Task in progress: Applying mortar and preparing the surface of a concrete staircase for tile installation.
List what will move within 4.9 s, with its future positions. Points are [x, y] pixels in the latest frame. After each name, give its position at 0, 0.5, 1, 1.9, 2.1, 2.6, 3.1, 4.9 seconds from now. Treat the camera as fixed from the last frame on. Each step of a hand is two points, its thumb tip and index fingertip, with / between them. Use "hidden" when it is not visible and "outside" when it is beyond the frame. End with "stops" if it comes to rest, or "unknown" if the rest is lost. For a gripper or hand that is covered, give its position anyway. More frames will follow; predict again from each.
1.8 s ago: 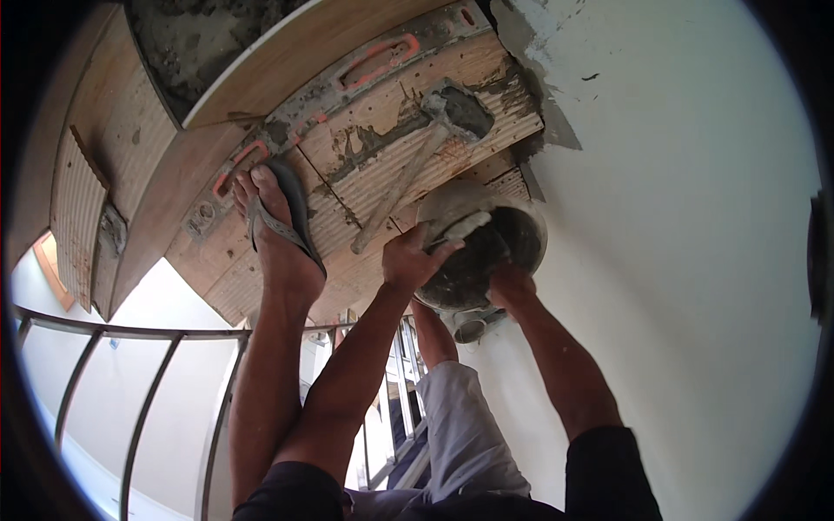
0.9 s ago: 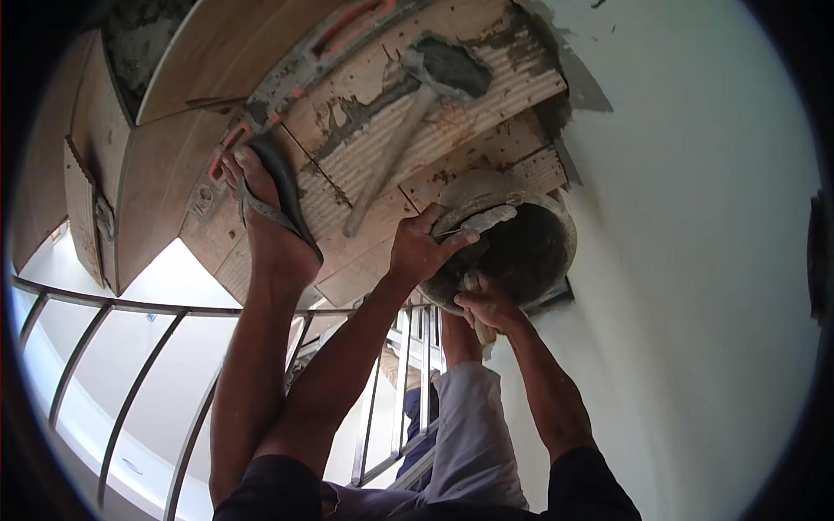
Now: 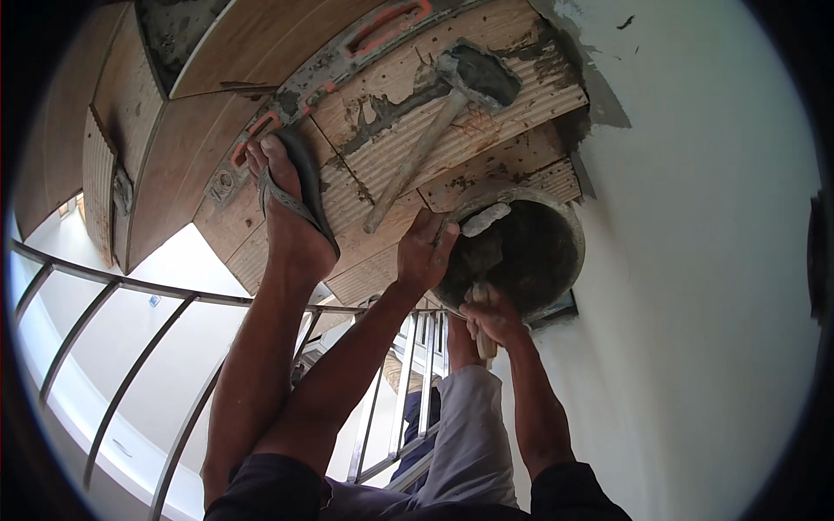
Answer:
steel trowel with wooden handle: [481, 271] [501, 273] [513, 283] [529, 298] [421, 160] outside hidden outside
left hand: [455, 227]/[450, 219] [462, 231]/[454, 236] [456, 206]/[453, 208] [422, 246]/[410, 237] [375, 257]/[361, 231] [296, 96]/[354, 74] [291, 46]/outside [222, 108]/[273, 47]
right hand: [465, 310]/[471, 301] [497, 323]/[496, 304] [525, 340]/[521, 318] [518, 388]/[526, 364] [418, 388]/[439, 326] [260, 59]/[324, 8] outside outside

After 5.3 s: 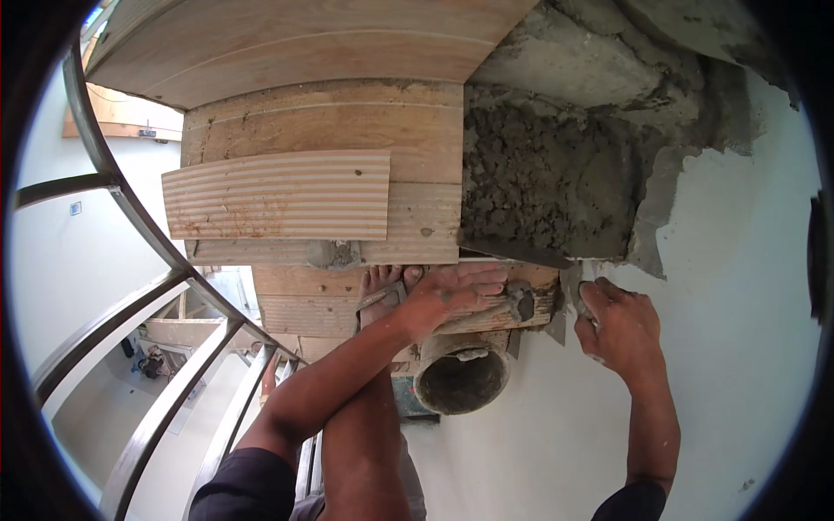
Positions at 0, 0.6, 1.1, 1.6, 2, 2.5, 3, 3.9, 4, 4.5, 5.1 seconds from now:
steel trowel with wooden handle: [537, 259] [539, 257] [578, 261] [522, 286] [541, 285] [599, 256] [568, 235] [601, 269] [594, 269] [557, 257] [596, 288]
left hand: [480, 300]/[496, 267] [480, 299]/[495, 268] [476, 297]/[493, 267] [469, 297]/[488, 269] [471, 298]/[490, 272] [494, 283]/[503, 210] [491, 306]/[505, 273] [479, 302]/[503, 264] [476, 302]/[500, 266] [466, 295]/[489, 264] [456, 291]/[479, 262]
right hand: [590, 320]/[592, 296] [562, 341]/[574, 315] [571, 321]/[569, 324] [540, 323]/[527, 348] [555, 336]/[565, 352] [580, 323]/[578, 326] [581, 283]/[589, 278] [603, 305]/[604, 310] [594, 307]/[587, 312] [566, 310]/[575, 304] [615, 316]/[598, 332]

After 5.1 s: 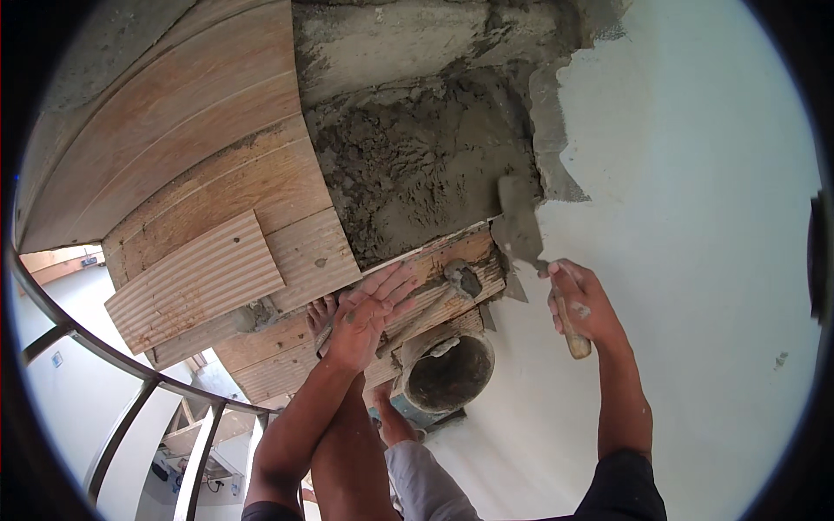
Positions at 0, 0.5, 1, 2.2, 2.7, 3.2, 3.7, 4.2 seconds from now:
steel trowel with wooden handle: [525, 240] [527, 226] [462, 237] [530, 216] [428, 266] [414, 272] [489, 228] [438, 195]
left hand: [384, 301]/[399, 264] [382, 300]/[399, 264] [379, 301]/[399, 265] [376, 302]/[397, 266] [382, 312]/[399, 268] [400, 309]/[405, 274] [398, 300]/[404, 267] [394, 295]/[405, 267]
right hand: [556, 258]/[548, 279] [554, 244]/[552, 264] [494, 274]/[503, 276] [539, 242]/[542, 258] [459, 314]/[468, 301] [440, 318]/[459, 313] [509, 278]/[515, 285] [488, 241]/[476, 220]

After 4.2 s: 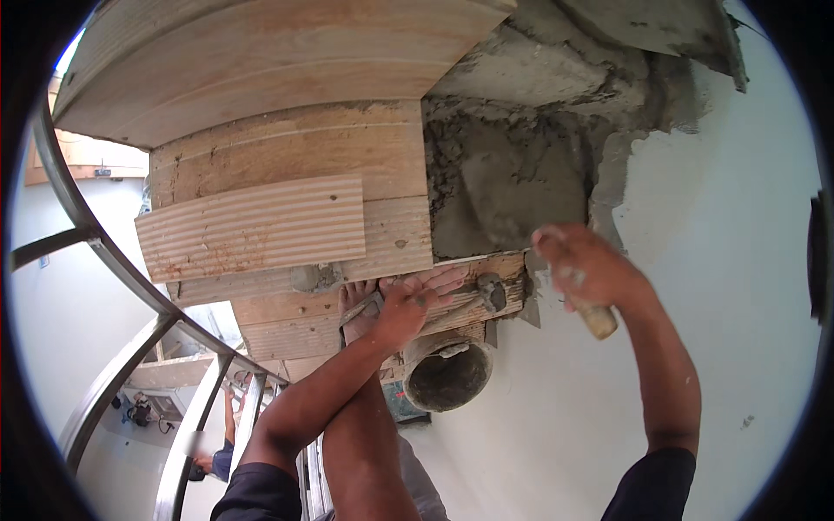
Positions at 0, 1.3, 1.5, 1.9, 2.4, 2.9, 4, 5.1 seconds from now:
steel trowel with wooden handle: [513, 215] [485, 247] [548, 236] [467, 253] [572, 228] [497, 194] [560, 174] [548, 180]
left hand: [438, 291]/[449, 267] [426, 295]/[441, 267] [429, 290]/[444, 266] [412, 279]/[433, 267] [423, 283]/[437, 266] [423, 288]/[436, 266] stops
right hand: [545, 265]/[538, 245] [505, 297]/[517, 295] [552, 276]/[559, 280] [490, 309]/[501, 298] [562, 265]/[565, 260] [520, 239]/[534, 237] [558, 201]/[567, 209] [529, 218]/[541, 216]

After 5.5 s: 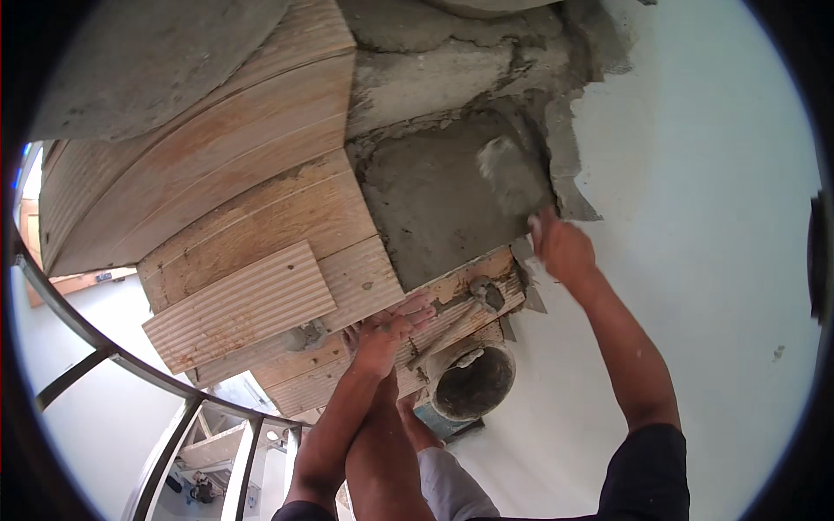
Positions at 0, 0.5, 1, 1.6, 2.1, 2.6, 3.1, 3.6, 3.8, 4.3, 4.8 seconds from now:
steel trowel with wooden handle: [521, 189] [512, 156] [506, 228] [433, 193] [522, 283] [472, 400] [447, 394] [440, 389] [446, 392] [485, 405] [471, 220]
left hand: [408, 325]/[419, 295] [398, 325]/[403, 295] [402, 325]/[411, 295] [400, 326]/[406, 296] [412, 324]/[418, 305] [435, 398]/[422, 370] [420, 382]/[415, 373] [414, 382]/[411, 368] [416, 382]/[414, 367] [446, 376]/[435, 363] [421, 360]/[420, 348]
right hand: [525, 231]/[537, 228] [526, 189]/[538, 193] [526, 270]/[528, 261] [470, 218]/[480, 212] [535, 328]/[543, 324] [476, 420]/[483, 411] [433, 416]/[437, 418] [433, 412]/[435, 404] [447, 419]/[447, 411] [498, 446]/[494, 436] [473, 306]/[491, 280]

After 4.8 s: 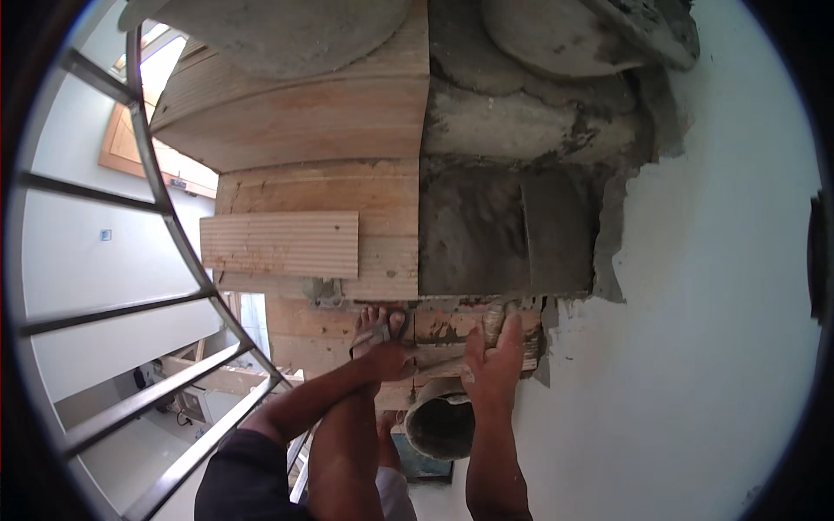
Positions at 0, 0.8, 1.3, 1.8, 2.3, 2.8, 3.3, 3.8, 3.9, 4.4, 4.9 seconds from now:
steel trowel with wooden handle: [508, 254] [485, 198] [455, 208] [471, 196] [470, 275] [458, 257] [464, 309] [456, 260] [456, 249] [453, 267] [451, 247]
left hand: [419, 374]/[424, 364] [422, 356]/[419, 347] [424, 351]/[425, 341] [428, 355]/[426, 347] [427, 353]/[424, 345] [425, 350]/[421, 343] [427, 352]/[424, 343] [428, 355]/[428, 341] [429, 357]/[430, 340] [428, 352]/[425, 344] [425, 352]/[423, 340]
right hand: [478, 331]/[506, 316] [504, 211]/[505, 241] [461, 232]/[487, 258] [461, 223]/[472, 244] [476, 321]/[481, 326] [465, 293]/[477, 314] [461, 349]/[478, 359] [441, 308]/[463, 312] [446, 288]/[467, 294] [440, 312]/[462, 320] [436, 290]/[461, 302]

